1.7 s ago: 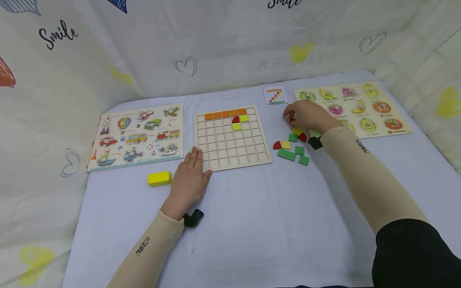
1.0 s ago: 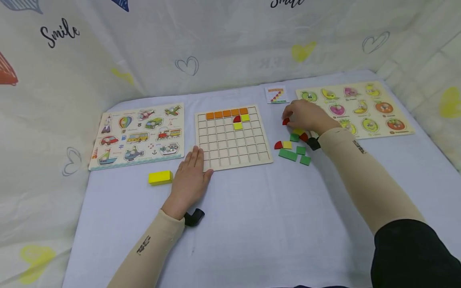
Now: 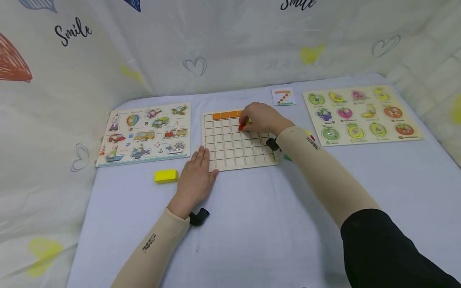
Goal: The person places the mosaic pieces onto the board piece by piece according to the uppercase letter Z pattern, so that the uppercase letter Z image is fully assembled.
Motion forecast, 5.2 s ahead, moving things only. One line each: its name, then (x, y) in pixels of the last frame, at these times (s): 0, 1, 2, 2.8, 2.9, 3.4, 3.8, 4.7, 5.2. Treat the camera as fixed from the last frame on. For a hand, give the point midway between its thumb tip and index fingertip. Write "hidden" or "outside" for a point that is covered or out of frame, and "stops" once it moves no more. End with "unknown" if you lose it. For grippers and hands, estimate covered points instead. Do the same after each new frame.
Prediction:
yellow square tile: hidden hidden (290, 145) (278, 137) (272, 136) (241, 135) (237, 135) stops
right hand: (249, 128) (247, 129) (298, 146) (284, 139) (277, 138) (247, 136) (241, 136) (263, 140) (287, 148)

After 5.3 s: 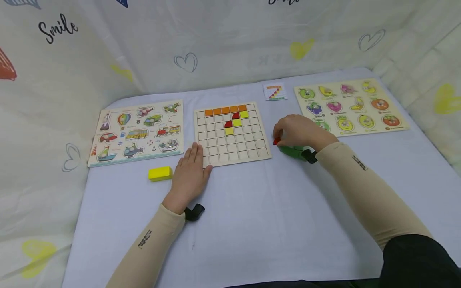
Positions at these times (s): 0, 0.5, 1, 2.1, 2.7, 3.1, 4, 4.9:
red quarter-circle tile: (277, 141) (275, 138) (256, 133) (221, 132) stops
yellow square tile: (298, 127) (298, 127) (298, 127) (298, 127) (298, 127) (297, 126) (295, 125) (233, 134)
right hand: (283, 144) (282, 140) (262, 135) (225, 135) (249, 129) (283, 125) (298, 126) (237, 137)

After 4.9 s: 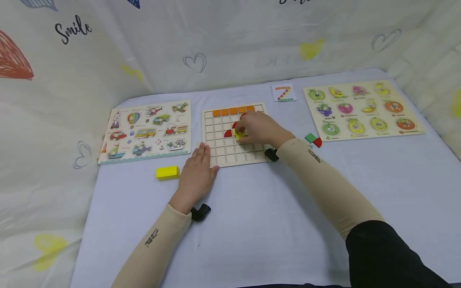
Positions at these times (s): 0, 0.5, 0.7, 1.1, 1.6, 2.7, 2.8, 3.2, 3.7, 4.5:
yellow square tile: (240, 135) (229, 140) stops
red quarter-circle tile: (318, 142) (318, 142) (318, 142) (318, 142) hidden (317, 143) (312, 143) (298, 137) (291, 136) (228, 140)
green square tile: (310, 138) (310, 138) (310, 138) (310, 138) (310, 138) (310, 138) (301, 138) (286, 131) stops
right hand: (244, 138) (234, 141) (233, 142) (234, 142) (277, 137) (320, 145) (316, 145) (302, 141) (297, 139) (234, 141)

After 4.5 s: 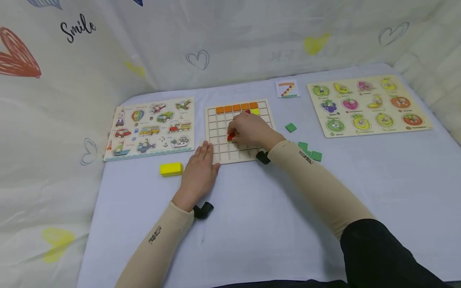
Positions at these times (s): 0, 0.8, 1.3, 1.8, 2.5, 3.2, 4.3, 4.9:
green square tile: (290, 127) (290, 127) (290, 127) (291, 128) (247, 137) (223, 147) stops
right hand: (237, 138) (247, 131) (297, 126) (299, 130) (253, 139) (229, 147) (272, 147) (298, 154)

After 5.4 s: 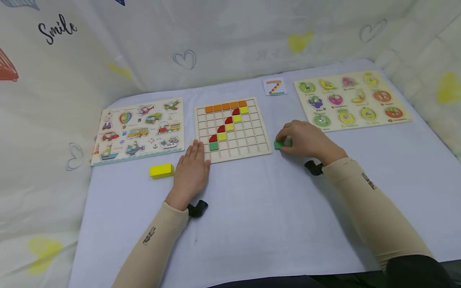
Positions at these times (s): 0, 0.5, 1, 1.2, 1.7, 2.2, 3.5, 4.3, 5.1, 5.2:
green square tile: (278, 145) (249, 142) (227, 144) (224, 145) stops
green square tile: (288, 142) (288, 142) (288, 142) (288, 142) (288, 142) hidden (277, 139) (233, 143) stops
right hand: (286, 146) (255, 144) (232, 146) (229, 146) (231, 145) (265, 143) (283, 141) (239, 144) (260, 144) (268, 145)

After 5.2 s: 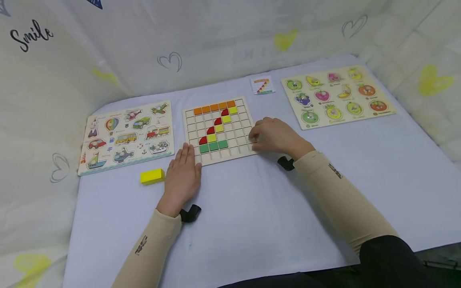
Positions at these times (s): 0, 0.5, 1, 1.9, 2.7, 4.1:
green square tile: (287, 148) (287, 148) (293, 146) (251, 140) (232, 143) (232, 143)
green square tile: (292, 152) (292, 152) (292, 152) (292, 152) (292, 152) (302, 151)
right hand: (258, 145) (291, 148) (301, 148) (259, 140) (239, 143) (310, 152)

